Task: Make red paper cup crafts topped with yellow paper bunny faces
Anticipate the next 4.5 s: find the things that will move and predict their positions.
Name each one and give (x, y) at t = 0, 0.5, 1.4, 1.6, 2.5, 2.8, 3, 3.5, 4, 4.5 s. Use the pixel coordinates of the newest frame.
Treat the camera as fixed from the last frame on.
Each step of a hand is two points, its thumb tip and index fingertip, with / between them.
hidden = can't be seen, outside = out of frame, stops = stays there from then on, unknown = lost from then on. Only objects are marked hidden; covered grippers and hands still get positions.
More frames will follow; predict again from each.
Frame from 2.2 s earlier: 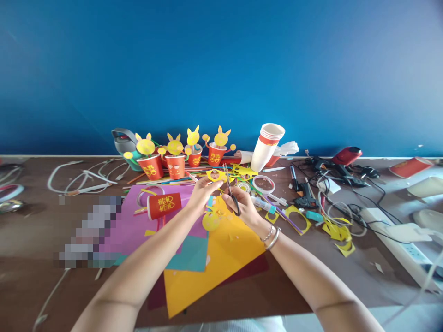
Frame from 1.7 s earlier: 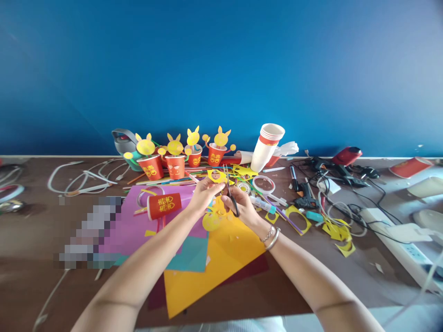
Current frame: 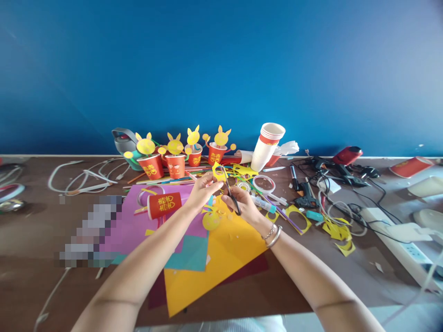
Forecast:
small yellow paper piece: (219, 172) (221, 171) (221, 169) (222, 170) (224, 172) (224, 172) (224, 172) (225, 172) (227, 172) (229, 173)

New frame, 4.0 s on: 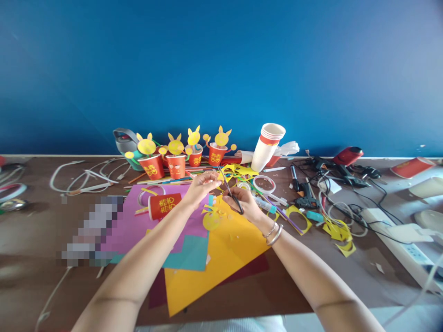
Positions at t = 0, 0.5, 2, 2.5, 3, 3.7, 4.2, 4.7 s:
black-handled scissors: (231, 195) (231, 194) (231, 195) (231, 195) (231, 195) (230, 195) (230, 194) (240, 197)
small yellow paper piece: (227, 172) (229, 173) (231, 179) (231, 181) (229, 184) (226, 186) (223, 185) (227, 193)
right hand: (222, 200)/(225, 199) (221, 201)/(224, 198) (220, 202)/(223, 197) (222, 202)/(225, 199) (221, 201)/(224, 200) (222, 201)/(225, 201) (221, 202)/(225, 201) (233, 199)/(238, 188)

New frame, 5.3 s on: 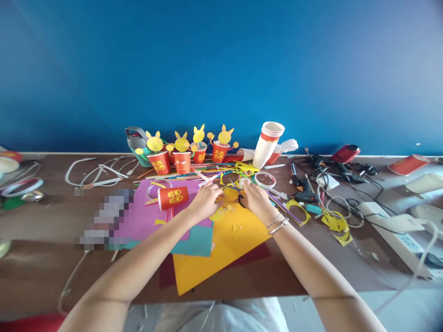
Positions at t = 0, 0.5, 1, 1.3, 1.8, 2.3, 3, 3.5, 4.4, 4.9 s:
yellow paper bunny face: (217, 213) (217, 213) (216, 202) (219, 197) (228, 186) (234, 174) (236, 169) (233, 170) (231, 175) (235, 169)
red paper cup with straws: (174, 197) (174, 197) (174, 197) (174, 197) (173, 189) (213, 188) (227, 176) (225, 190) (220, 191) (207, 194)
left hand: (222, 203)/(224, 200) (219, 223)/(220, 206) (220, 211)/(217, 188) (222, 205)/(217, 184) (182, 204)/(193, 184) (215, 208)/(234, 215) (225, 197)/(236, 196) (226, 172)/(225, 168) (223, 164)/(223, 170) (216, 169)/(217, 169)
right hand: (241, 198)/(243, 187) (239, 201)/(241, 192) (237, 200)/(239, 193) (221, 196)/(227, 201) (237, 184)/(236, 187) (237, 179)/(234, 179) (240, 173)/(239, 174) (238, 174)/(236, 174) (236, 180)/(235, 181) (239, 173)/(241, 176)

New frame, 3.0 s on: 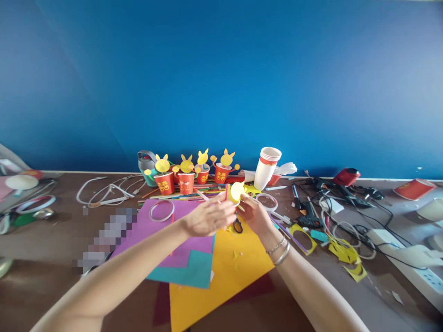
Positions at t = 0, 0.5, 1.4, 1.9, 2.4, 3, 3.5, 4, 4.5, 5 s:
yellow paper bunny face: (237, 191) (233, 193) (231, 197) (236, 191) (234, 197) (225, 201) (222, 197) (222, 197) stops
red paper cup with straws: (228, 198) (226, 213) (221, 213) (208, 215) (197, 209) stops
white tape roll: (267, 202) (267, 202) (267, 202) (267, 202) (267, 202) (265, 201) (259, 196) (239, 193) (242, 194) (239, 198)
left hand: (226, 219)/(236, 219) (227, 194)/(226, 190) (224, 187)/(224, 192) (218, 191)/(219, 191) (236, 211)/(238, 189) (234, 198)/(232, 194) (233, 200)/(232, 194) (233, 201)/(232, 187) (232, 202)/(233, 195) (233, 200)/(229, 194)
right hand: (241, 195)/(240, 196) (238, 197)/(237, 196) (237, 202)/(236, 203) (239, 195)/(241, 198) (238, 199)/(242, 203) (273, 200)/(269, 204) (261, 199)/(259, 199) (242, 203)/(239, 203) (240, 207)/(234, 204) (239, 209)/(235, 208)

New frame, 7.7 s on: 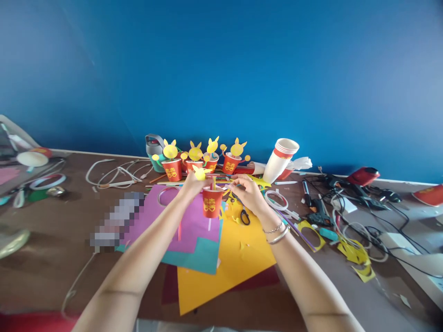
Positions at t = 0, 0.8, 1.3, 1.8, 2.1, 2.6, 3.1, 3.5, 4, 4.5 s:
yellow paper bunny face: (200, 173) (212, 178) (212, 178) (216, 184) (217, 187) (209, 177) (216, 184) stops
red paper cup with straws: (212, 202) (226, 205) (225, 208) (228, 224) (228, 228) (229, 213) (232, 212) (232, 214) (229, 217) (231, 218)
left hand: (215, 181)/(211, 176) (227, 187)/(225, 175) (232, 184)/(225, 175) (234, 199)/(229, 187) (236, 203)/(230, 189) (232, 188)/(223, 177) (239, 193)/(230, 187) (233, 199)/(230, 185) (232, 200)/(227, 190) (233, 195)/(227, 182)
right hand: (229, 184)/(230, 189) (229, 181)/(231, 185) (229, 181)/(233, 182) (237, 200)/(236, 197) (238, 205)/(237, 199) (242, 180)/(235, 184) (231, 194)/(234, 193) (231, 193)/(232, 193) (229, 198)/(229, 197) (228, 190)/(228, 189)

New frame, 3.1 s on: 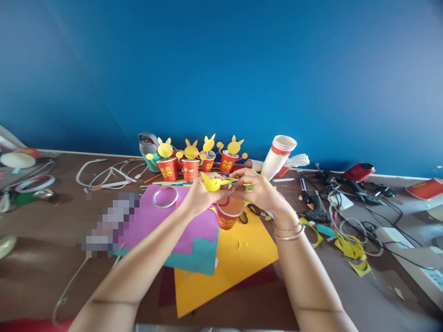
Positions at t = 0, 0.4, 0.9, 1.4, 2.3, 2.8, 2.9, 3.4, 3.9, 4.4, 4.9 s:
red paper cup with straws: (228, 213) (229, 215) (226, 219) (228, 219) (222, 207) (222, 210) (222, 210) (224, 212) (227, 212) (225, 221) (225, 229)
left hand: (236, 193)/(227, 187) (230, 199)/(227, 185) (229, 200)/(224, 190) (229, 195)/(224, 182) (220, 187)/(223, 181) (220, 186)/(223, 180) (220, 186)/(222, 180) (220, 187)/(223, 180) (229, 188)/(221, 177) (227, 193)/(225, 180) (231, 201)/(230, 185)
right hand: (228, 194)/(231, 193) (228, 194)/(229, 193) (226, 199)/(225, 197) (225, 190)/(225, 189) (226, 185)/(223, 190) (231, 190)/(227, 192) (232, 189)/(227, 191) (231, 190)/(227, 192) (231, 187)/(231, 187) (241, 185)/(241, 187) (233, 178)/(228, 178)

